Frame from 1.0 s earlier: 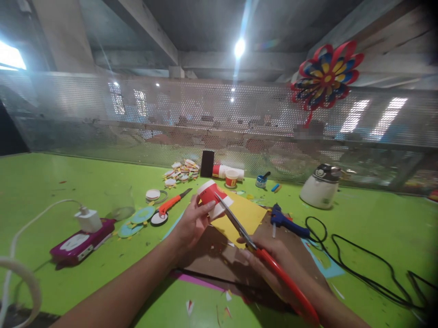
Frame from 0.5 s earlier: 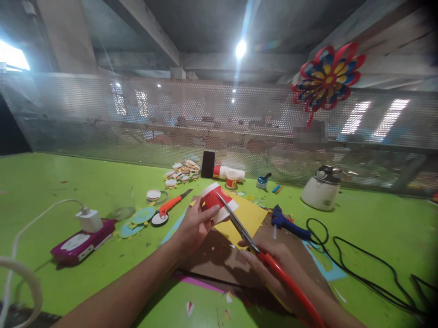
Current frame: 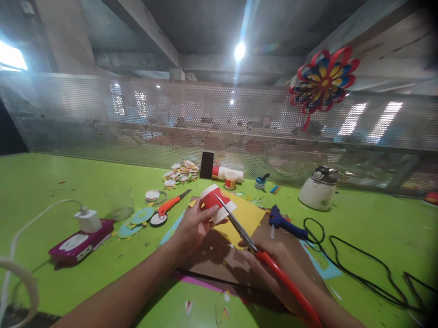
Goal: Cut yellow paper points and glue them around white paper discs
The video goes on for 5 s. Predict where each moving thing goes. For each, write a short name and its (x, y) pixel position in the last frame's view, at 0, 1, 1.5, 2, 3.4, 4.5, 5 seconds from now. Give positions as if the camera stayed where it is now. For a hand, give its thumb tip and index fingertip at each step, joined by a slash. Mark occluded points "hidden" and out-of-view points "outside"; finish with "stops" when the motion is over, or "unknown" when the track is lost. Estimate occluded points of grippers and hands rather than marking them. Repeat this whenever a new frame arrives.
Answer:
large scissors with red and yellow handles: (259, 252) (249, 250) (251, 248) hidden (253, 236) (252, 239) (254, 234)
left hand: (217, 206)/(217, 191) (209, 199)/(208, 196) (211, 197)/(208, 192) (208, 196)/(204, 188) (207, 199)/(203, 191) (207, 204)/(205, 193) (207, 198)/(210, 202)
right hand: (244, 250)/(242, 262) (257, 249)/(246, 246) (257, 251)/(248, 246) unknown

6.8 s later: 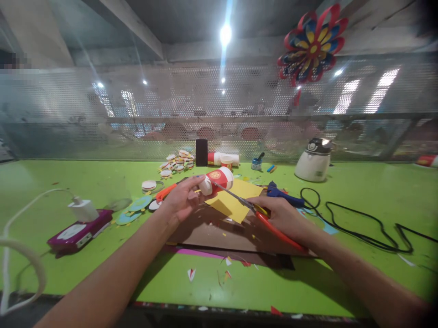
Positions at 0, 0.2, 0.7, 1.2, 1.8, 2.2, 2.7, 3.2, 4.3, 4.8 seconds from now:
red and white paper cup: (218, 181) (218, 180) (218, 180) (214, 176) (218, 175) (218, 176) (218, 176) (220, 176) (220, 171) (220, 172)
right hand: (251, 217)/(241, 213) (251, 217)/(242, 214) (248, 217)/(243, 220) (245, 217)/(246, 223) (245, 217)/(244, 222) (250, 219)/(246, 226) (248, 220)/(245, 225) (248, 218)/(245, 223) (244, 219)/(243, 221) (245, 218)/(239, 216)

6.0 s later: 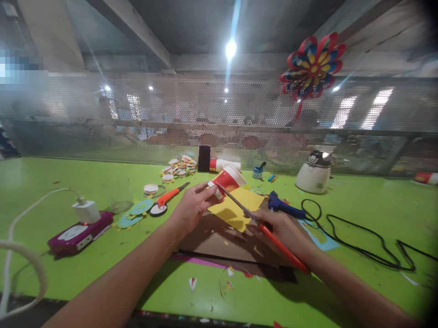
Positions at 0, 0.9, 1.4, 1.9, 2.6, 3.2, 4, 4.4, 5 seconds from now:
right hand: (250, 227)/(241, 222) (255, 227)/(247, 232) (252, 227)/(248, 231) (256, 228)/(250, 234) (254, 228)/(252, 236) (252, 228)/(252, 234) (254, 228)/(251, 233) (255, 227)/(250, 234) (252, 228)/(246, 229)

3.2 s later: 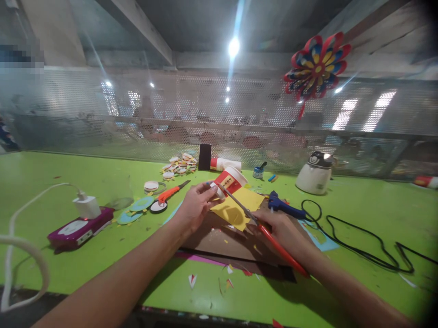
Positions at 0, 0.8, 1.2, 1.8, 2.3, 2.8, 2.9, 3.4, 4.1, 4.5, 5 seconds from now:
left hand: (218, 187)/(218, 186) (221, 188)/(217, 184) (220, 187)/(217, 183) (214, 183)/(215, 181) (217, 185)/(216, 183) (217, 186)/(213, 181) (218, 187)/(215, 181) (220, 187)/(214, 180) (217, 187)/(211, 177) stops
right hand: (252, 227)/(252, 233) (254, 227)/(251, 232) (255, 226)/(250, 233) (252, 227)/(246, 228) (254, 228)/(249, 234) (254, 228)/(244, 227) (256, 229)/(243, 225) (255, 226)/(249, 234) (254, 226)/(252, 235) (254, 228)/(250, 233) unknown

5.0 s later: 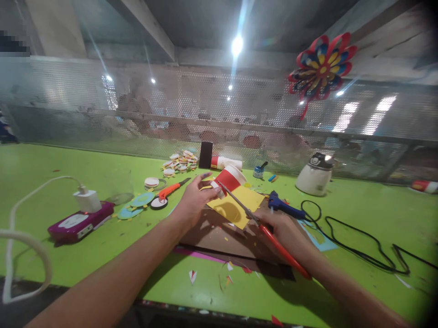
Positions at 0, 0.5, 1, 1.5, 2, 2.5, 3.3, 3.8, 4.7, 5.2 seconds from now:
left hand: (221, 187)/(213, 173) (225, 189)/(215, 173) (225, 190)/(214, 171) (226, 191)/(216, 170) (225, 189)/(216, 172) (218, 184)/(219, 184) (219, 184)/(217, 182) (221, 185)/(217, 182) (222, 186)/(217, 183) (225, 188)/(221, 183)

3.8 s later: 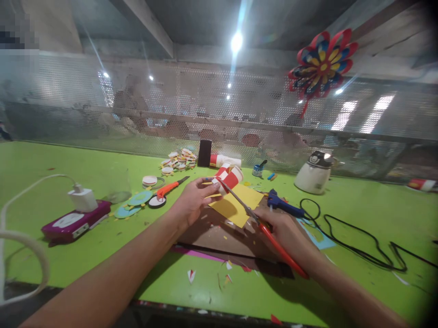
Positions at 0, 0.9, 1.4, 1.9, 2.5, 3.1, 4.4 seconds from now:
large scissors with red and yellow handles: (258, 221) (258, 221) (259, 221) (261, 216) (262, 214) (268, 226) (268, 226)
red and white paper cup: (228, 178) (228, 178) (229, 178) (234, 202) (234, 202) (221, 218) (244, 162)
left hand: (220, 183)/(216, 181) (221, 184)/(216, 181) (224, 186)/(220, 182) (220, 187)/(216, 183) (216, 184)/(217, 187) (218, 189)/(218, 193) (224, 185)/(222, 189)
right hand: (252, 224)/(254, 232) (255, 226)/(251, 230) (256, 224)/(249, 227) (254, 220)/(251, 219) (265, 219)/(264, 213) (227, 210)/(227, 203) (243, 163)/(246, 161)

